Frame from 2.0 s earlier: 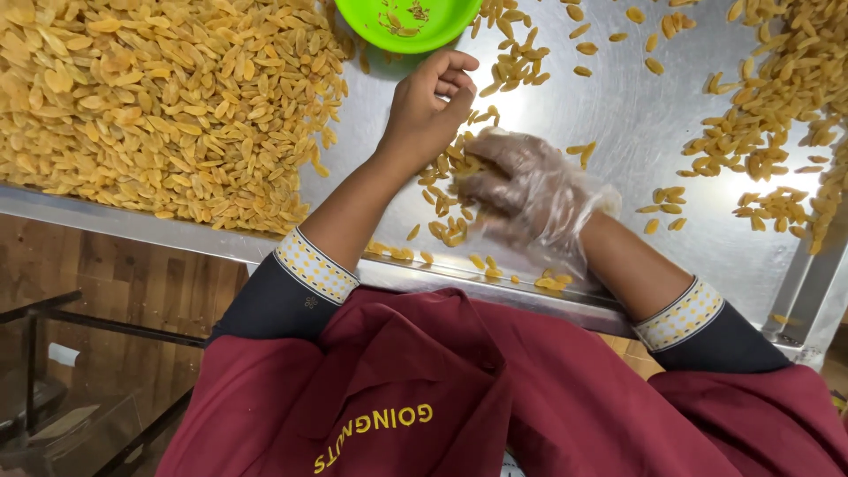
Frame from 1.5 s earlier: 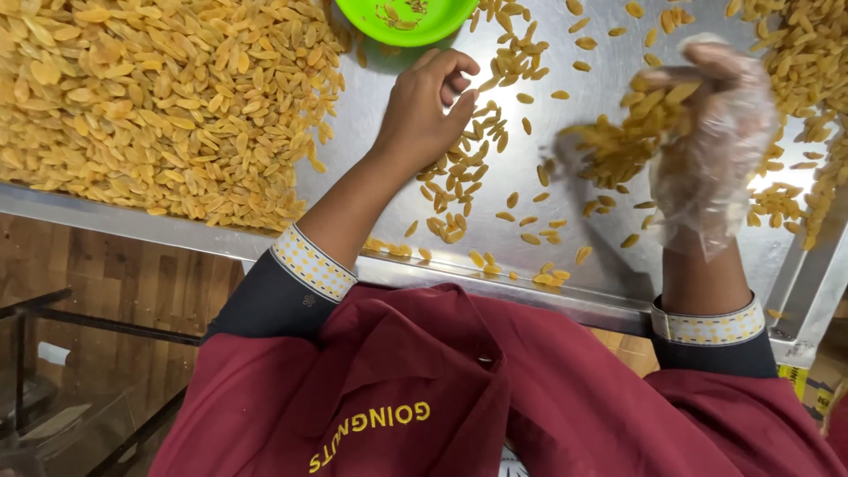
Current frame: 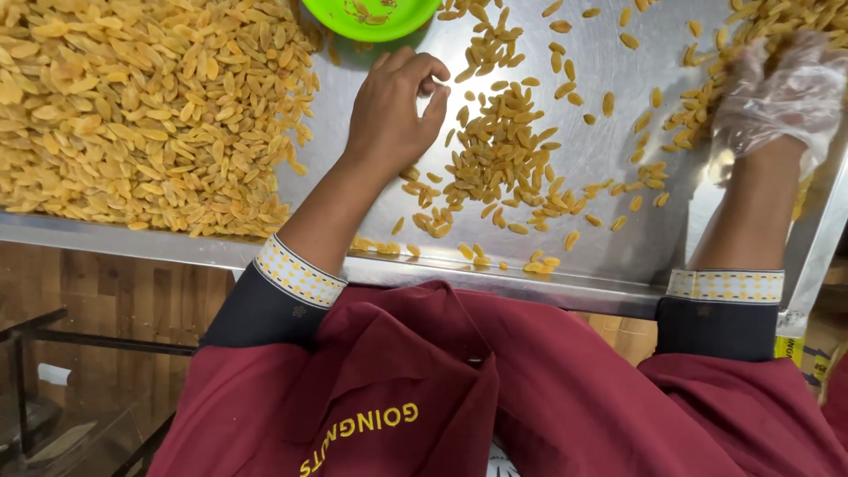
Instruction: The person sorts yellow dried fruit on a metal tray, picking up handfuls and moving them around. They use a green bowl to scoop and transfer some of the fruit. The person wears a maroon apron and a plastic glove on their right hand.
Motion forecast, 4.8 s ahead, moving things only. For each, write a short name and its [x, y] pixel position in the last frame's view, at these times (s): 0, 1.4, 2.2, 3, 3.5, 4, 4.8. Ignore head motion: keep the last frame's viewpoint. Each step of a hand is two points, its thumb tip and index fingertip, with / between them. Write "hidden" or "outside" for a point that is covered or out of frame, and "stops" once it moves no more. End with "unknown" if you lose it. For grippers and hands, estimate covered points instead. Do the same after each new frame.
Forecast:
handful of yellow raisins: [501, 152] [499, 163] [503, 135] [564, 152] [537, 167] [504, 168] [519, 161]
left hand: [442, 92]/[444, 86] [481, 200]/[486, 121] [465, 79]/[465, 82] [447, 88]/[454, 82] [457, 106]/[454, 100] [484, 195]/[492, 127] [472, 106]/[475, 28]
right hand: [741, 45]/[791, 20] [512, 225]/[512, 145] [573, 88]/[591, 44] [589, 82]/[584, 93] [645, 77]/[639, 89] [496, 197]/[509, 134] [658, 50]/[650, 63]

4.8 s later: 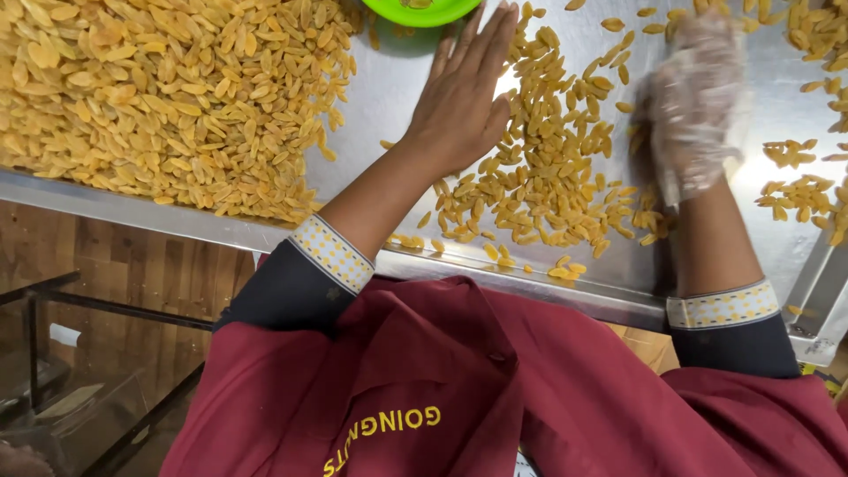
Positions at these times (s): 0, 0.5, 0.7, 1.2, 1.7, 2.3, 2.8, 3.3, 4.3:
handful of yellow raisins: [546, 159] [530, 181] [524, 173] [535, 160] [557, 171] [485, 162] [552, 128] [594, 153] [551, 166]
left hand: [502, 98]/[514, 17] [504, 120]/[530, 103] [468, 209]/[498, 118] [514, 184]/[541, 127] [505, 107]/[532, 43] [486, 66]/[498, 57] [502, 136]/[487, 63] [500, 125]/[501, 113] [504, 219]/[543, 122]
right hand: [700, 51]/[691, 64] [616, 167]/[579, 130] [560, 244]/[573, 147] [512, 172]/[544, 125] [634, 137]/[620, 120] [447, 241]/[434, 194] [512, 159]/[563, 70] [587, 105]/[600, 108] [556, 234]/[585, 128]

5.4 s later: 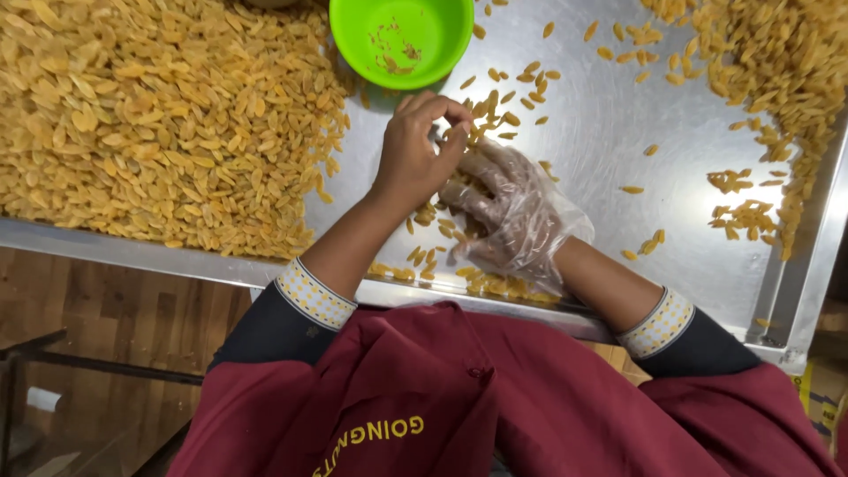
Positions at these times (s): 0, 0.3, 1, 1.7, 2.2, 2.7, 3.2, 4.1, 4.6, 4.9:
handful of yellow raisins: [474, 192] [512, 175] [525, 170] [514, 153] [508, 149] [513, 181] [520, 181] [516, 172] [502, 177] [443, 221]
left hand: [464, 127]/[468, 126] [451, 117]/[457, 119] [475, 184]/[446, 110] [483, 159]/[503, 115] [439, 128]/[455, 100] [429, 132]/[439, 97] [414, 126]/[418, 129] [475, 182]/[506, 137] [422, 113]/[441, 102] [424, 109]/[437, 105]
right hand: [454, 254]/[445, 191] [494, 156]/[496, 160] [585, 166]/[596, 152] [574, 165]/[577, 111] [516, 158]/[528, 95] [508, 151]/[507, 164] [625, 130]/[614, 100] [565, 179]/[568, 132] [525, 166]/[535, 107] [430, 273]/[411, 221]

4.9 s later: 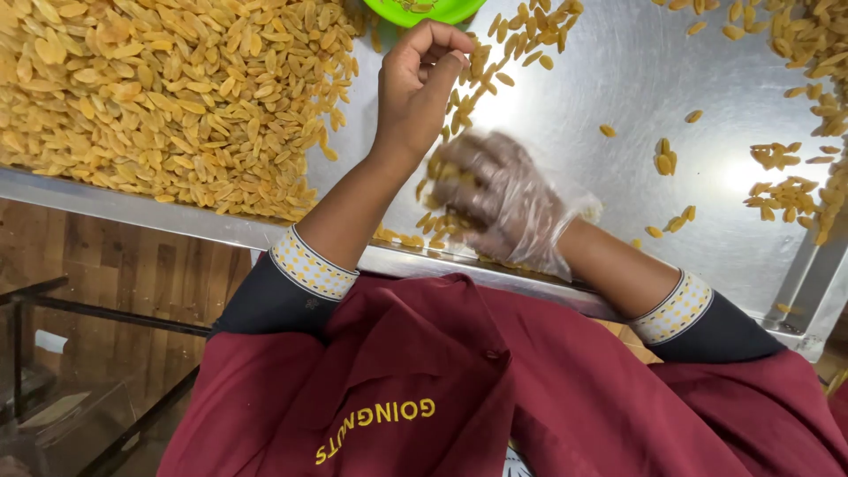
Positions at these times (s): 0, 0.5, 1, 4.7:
handful of yellow raisins: [464, 186] [587, 138] [563, 153] [418, 117]
left hand: [455, 57]/[470, 52] [477, 83]/[488, 65] [508, 173]/[494, 49] [339, 8]/[394, 12]
right hand: [449, 241]/[432, 184] [602, 109]/[610, 87] [712, 168]/[668, 105] [463, 78]/[436, 62]

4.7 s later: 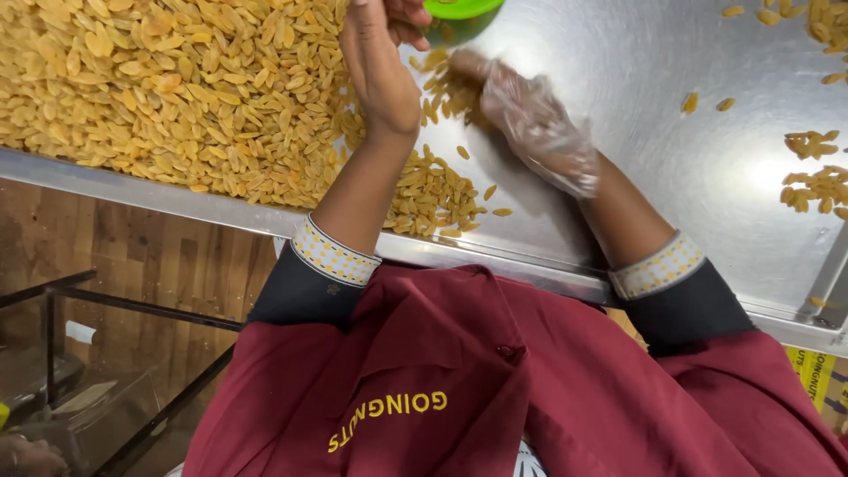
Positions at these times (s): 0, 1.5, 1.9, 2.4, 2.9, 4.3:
handful of yellow raisins: [437, 113] [421, 106] [389, 105] hidden hidden hidden
left hand: [364, 1]/[417, 6] [359, 70]/[370, 62] [460, 135]/[499, 103] [268, 35]/outside unknown
right hand: [484, 74]/[457, 58] [590, 74]/[567, 81] [587, 78]/[569, 83] [590, 77]/[572, 83] [597, 79]/[578, 88] [596, 73]/[573, 83]

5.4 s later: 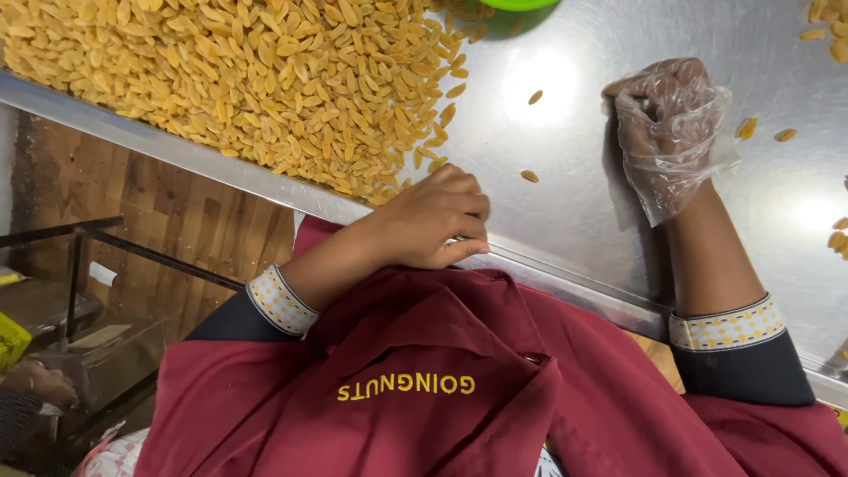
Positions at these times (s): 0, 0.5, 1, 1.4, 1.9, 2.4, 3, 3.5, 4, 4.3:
left hand: [489, 251]/[474, 242] [363, 150]/[339, 122] [341, 55]/[332, 43] [443, 129]/[471, 85] unknown
right hand: [627, 88]/[603, 100] [623, 100]/[606, 115] [631, 95]/[607, 107] [629, 96]/[610, 103] [630, 98]/[609, 106] [628, 98]/[608, 109] [623, 98]/[606, 108] [636, 106]/[606, 115] [572, 101]/[572, 109] [509, 207]/[514, 92]

